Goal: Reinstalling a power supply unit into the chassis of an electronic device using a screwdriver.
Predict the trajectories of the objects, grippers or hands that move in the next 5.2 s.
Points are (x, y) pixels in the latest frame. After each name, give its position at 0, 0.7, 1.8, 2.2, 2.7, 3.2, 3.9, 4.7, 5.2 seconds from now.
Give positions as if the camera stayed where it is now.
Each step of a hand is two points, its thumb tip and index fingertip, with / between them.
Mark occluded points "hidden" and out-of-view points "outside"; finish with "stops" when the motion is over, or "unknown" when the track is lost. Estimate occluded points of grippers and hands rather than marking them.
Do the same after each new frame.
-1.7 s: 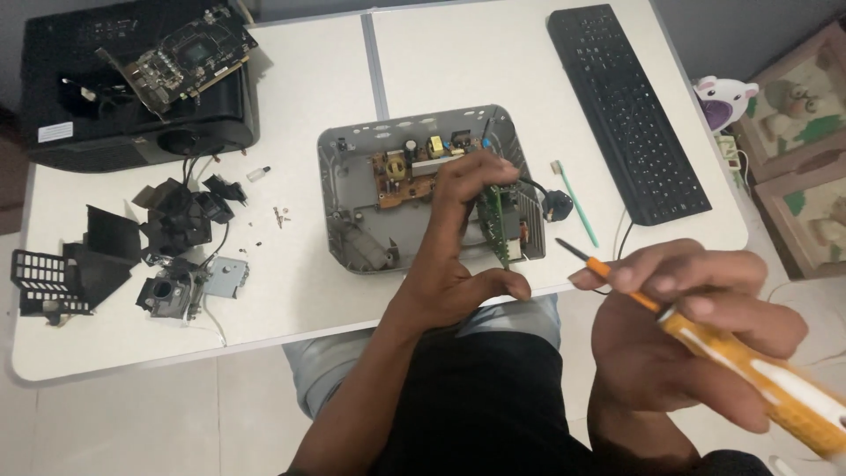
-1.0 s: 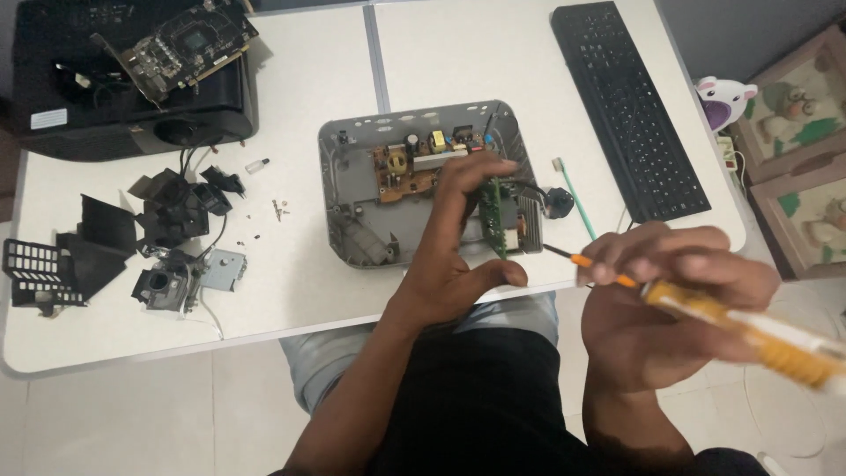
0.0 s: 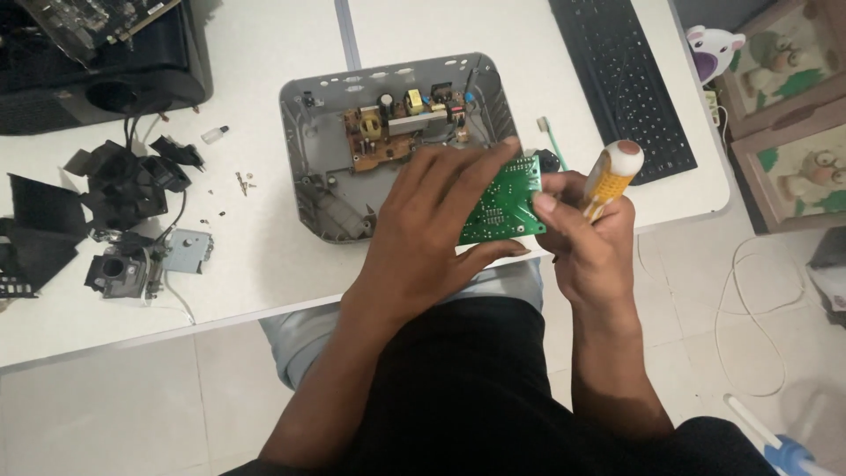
yellow and white screwdriver: (608, 185) (645, 183) (653, 199) (652, 200) (654, 204) (638, 204) (633, 201) (623, 204) (622, 204)
green circuit board with heatsink: (500, 202) (512, 200) (518, 204) (520, 205) (522, 208) (511, 208) (504, 210) (509, 213) (512, 217)
left hand: (533, 241)/(510, 147) (516, 239)/(500, 148) (517, 232)/(509, 153) (518, 233)/(509, 153) (516, 232)/(513, 159) (501, 231)/(503, 160) (501, 238)/(500, 155) stops
right hand: (541, 199)/(545, 186) (573, 199)/(573, 182) (586, 222)/(579, 184) (587, 222)/(585, 181) (581, 225)/(593, 183) (568, 225)/(578, 187) (565, 221)/(576, 191) (551, 220)/(556, 195) (546, 217)/(562, 208)

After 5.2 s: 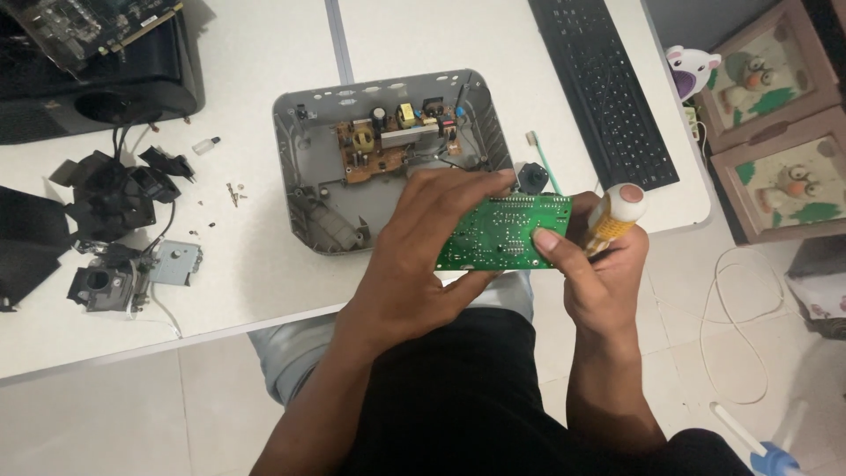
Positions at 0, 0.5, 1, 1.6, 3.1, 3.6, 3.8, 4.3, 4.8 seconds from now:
yellow and white screwdriver: (612, 221) (613, 221) (587, 211) (538, 207) (444, 197) (438, 216) (436, 212) (418, 227) (476, 224)
green circuit board with heatsink: (506, 233) (506, 229) (470, 195) (454, 203) (364, 210) (370, 211) (377, 205) (373, 216) (315, 141)
left hand: (496, 258)/(505, 180) (504, 259)/(505, 181) (427, 186)/(466, 180) (415, 187)/(459, 192) (375, 246)/(343, 179) (388, 246)/(344, 157) (386, 237)/(347, 154) (383, 246)/(362, 184) (315, 178)/(317, 124)
right hand: (539, 233)/(554, 224) (547, 233)/(550, 213) (519, 219)/(522, 191) (481, 226)/(495, 197) (402, 235)/(416, 177) (406, 243)/(422, 243) (407, 223)/(417, 247) (392, 239)/(408, 258) (453, 236)/(464, 233)

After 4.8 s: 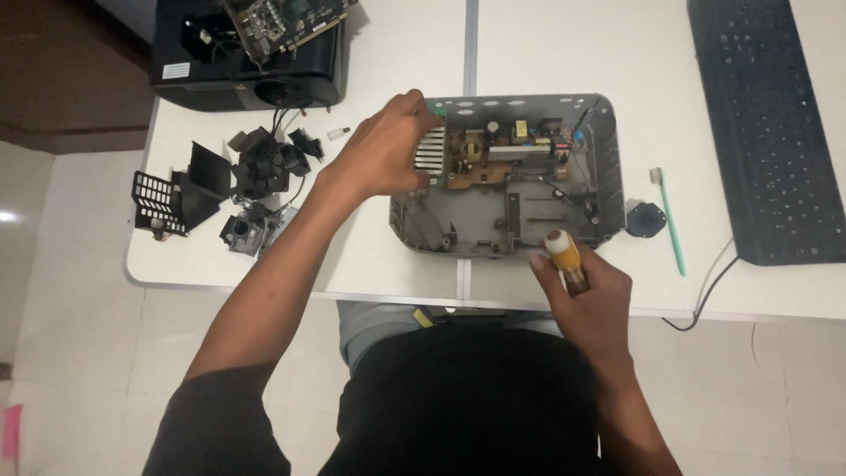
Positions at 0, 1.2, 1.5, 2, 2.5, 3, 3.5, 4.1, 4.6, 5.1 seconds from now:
yellow and white screwdriver: (566, 258) (628, 234) (622, 233) stops
right hand: (538, 265)/(551, 264) (599, 221)/(640, 207) (594, 221)/(629, 203) (593, 221)/(623, 205) (595, 219)/(624, 201) stops

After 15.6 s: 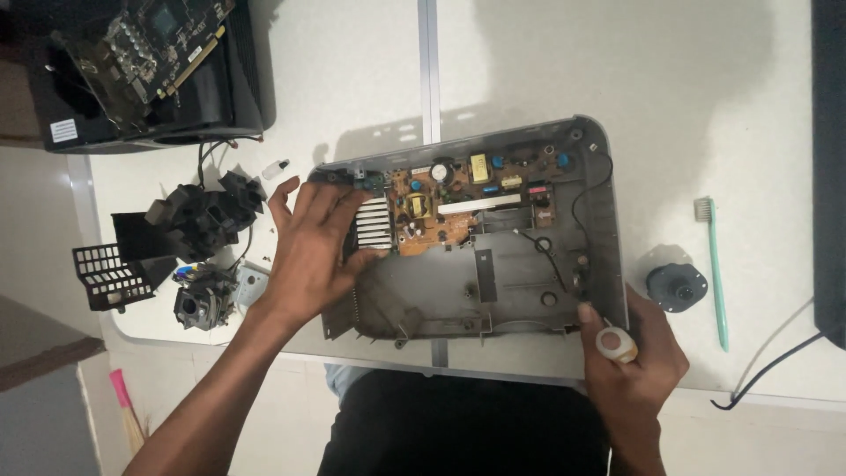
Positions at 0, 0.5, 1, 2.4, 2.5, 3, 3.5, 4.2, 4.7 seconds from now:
left hand: (379, 253)/(364, 193) (380, 254)/(362, 198) (381, 258)/(363, 197) (379, 252)/(357, 211) (380, 255)/(358, 208) (381, 258)/(356, 212) (375, 258)/(356, 210) (375, 261)/(362, 206) (376, 262)/(365, 209)

